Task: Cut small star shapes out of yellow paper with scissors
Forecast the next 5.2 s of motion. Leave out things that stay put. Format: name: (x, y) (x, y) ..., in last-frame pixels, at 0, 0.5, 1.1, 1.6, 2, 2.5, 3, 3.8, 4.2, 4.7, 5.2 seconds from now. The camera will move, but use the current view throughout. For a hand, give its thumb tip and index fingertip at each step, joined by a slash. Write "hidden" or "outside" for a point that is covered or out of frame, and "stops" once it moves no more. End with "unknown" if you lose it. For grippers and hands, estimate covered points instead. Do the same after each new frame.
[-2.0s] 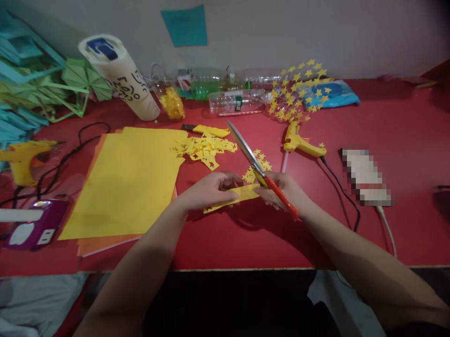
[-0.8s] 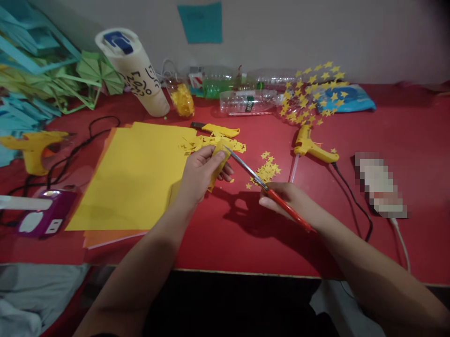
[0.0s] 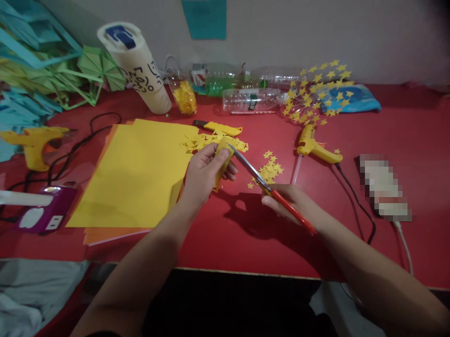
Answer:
yellow paper strip: (222, 162) (222, 162) (222, 163) (222, 163) (223, 166) (245, 173) (243, 175) (246, 172) (246, 172) (241, 175) (218, 150)
left hand: (230, 149)/(228, 157) (231, 148)/(228, 157) (231, 149)/(229, 158) (229, 150)/(229, 158) (227, 146)/(221, 166) (230, 156)/(233, 161) (229, 158)/(230, 164) (230, 158)/(231, 166) (229, 158)/(232, 163) (229, 156)/(229, 162) (222, 148)/(219, 152)
right hand: (256, 199)/(276, 206) (255, 198)/(273, 206) (254, 198)/(274, 206) (253, 198)/(276, 205) (255, 198)/(277, 205) (255, 198)/(263, 208) (258, 206)/(271, 210) (250, 201)/(267, 212) unknown

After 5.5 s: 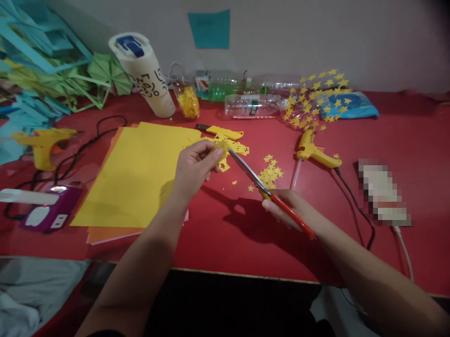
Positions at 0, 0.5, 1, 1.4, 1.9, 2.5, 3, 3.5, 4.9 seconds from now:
yellow paper strip: (221, 150) (222, 151) (216, 154) (197, 159) (197, 160) (197, 159) (197, 159) (197, 159) (209, 176)
left hand: (222, 149)/(220, 157) (221, 150)/(219, 152) (243, 159)/(243, 168) (221, 150)/(225, 161) (221, 152)/(225, 163) (221, 152)/(223, 163) (220, 153)/(222, 163) (220, 152)/(223, 163) (230, 156)/(235, 172)
right hand: (257, 203)/(276, 211) (256, 198)/(275, 209) (262, 194)/(270, 212) (253, 205)/(272, 216) (257, 205)/(273, 216) (256, 207)/(274, 216) (254, 206)/(275, 216) (255, 206)/(274, 216) (253, 203)/(264, 220)

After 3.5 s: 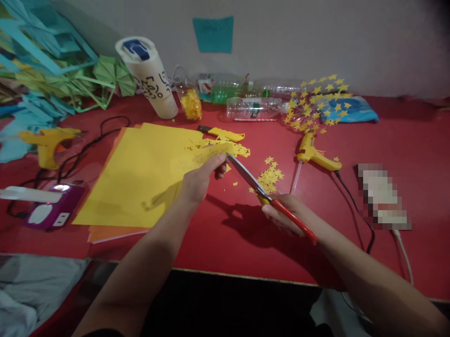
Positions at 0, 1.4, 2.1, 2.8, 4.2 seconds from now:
yellow paper strip: (199, 160) (211, 177) (212, 177) (201, 162) (199, 133)
left hand: (222, 154)/(225, 164) (232, 157)/(236, 173) (233, 157)/(237, 174) (223, 155)/(229, 165) (219, 160)/(219, 163)
right hand: (256, 207)/(274, 218) (254, 204)/(265, 221) (250, 206)/(265, 222) (252, 207)/(269, 220) (257, 210)/(276, 221)

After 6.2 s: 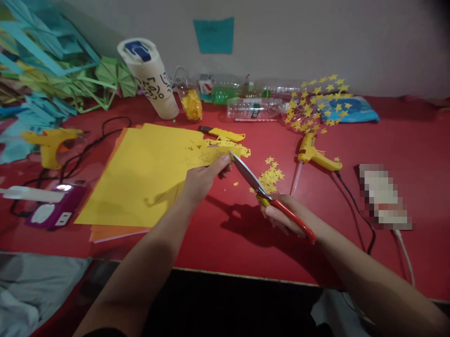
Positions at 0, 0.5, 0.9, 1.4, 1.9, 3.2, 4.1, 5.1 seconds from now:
yellow paper strip: (200, 158) (201, 161) (201, 159) (200, 158) (200, 142) (234, 113) (251, 130) (251, 133)
left hand: (228, 153)/(231, 168) (230, 154)/(231, 168) (229, 154)/(232, 167) (229, 156)/(231, 169) (227, 156)/(227, 163) (227, 156)/(226, 163) stops
right hand: (262, 207)/(274, 219) (254, 208)/(272, 218) (254, 208)/(273, 219) (254, 210)/(274, 218) (254, 207)/(276, 216) (252, 207)/(273, 215) (254, 209)/(272, 217) (254, 210)/(274, 218)

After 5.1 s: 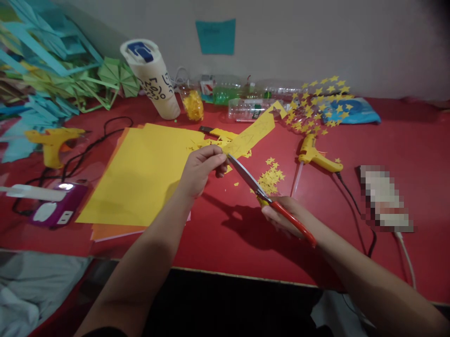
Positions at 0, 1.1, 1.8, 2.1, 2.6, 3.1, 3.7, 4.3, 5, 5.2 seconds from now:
yellow paper strip: (252, 134) (236, 118) (228, 118) (228, 118) (242, 117) (260, 146) (256, 166) (252, 168) (251, 174) (251, 163)

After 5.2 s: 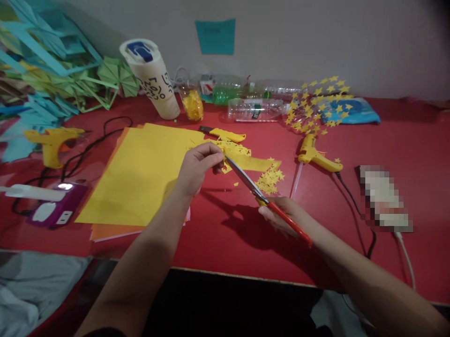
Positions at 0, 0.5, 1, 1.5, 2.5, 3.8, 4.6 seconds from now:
red-handled scissors: (262, 197) (263, 197) (263, 196) (263, 196) (266, 191) (270, 182) (346, 145)
yellow paper strip: (250, 163) (256, 154) (257, 151) (257, 150) hidden (264, 210) (304, 171)
small yellow paper star: hidden hidden hidden hidden (230, 159) (256, 187) hidden
left hand: (223, 156)/(221, 160) (227, 157)/(224, 163) (227, 158)/(226, 166) (228, 158)/(227, 164) (227, 159)/(224, 165) (257, 184)/(251, 185) (267, 179)/(262, 185)
right hand: (251, 210)/(274, 219) (253, 210)/(271, 219) (253, 207)/(273, 218) (253, 206)/(272, 220) (256, 202)/(270, 216) (257, 198)/(265, 200) (314, 167)/(325, 173)

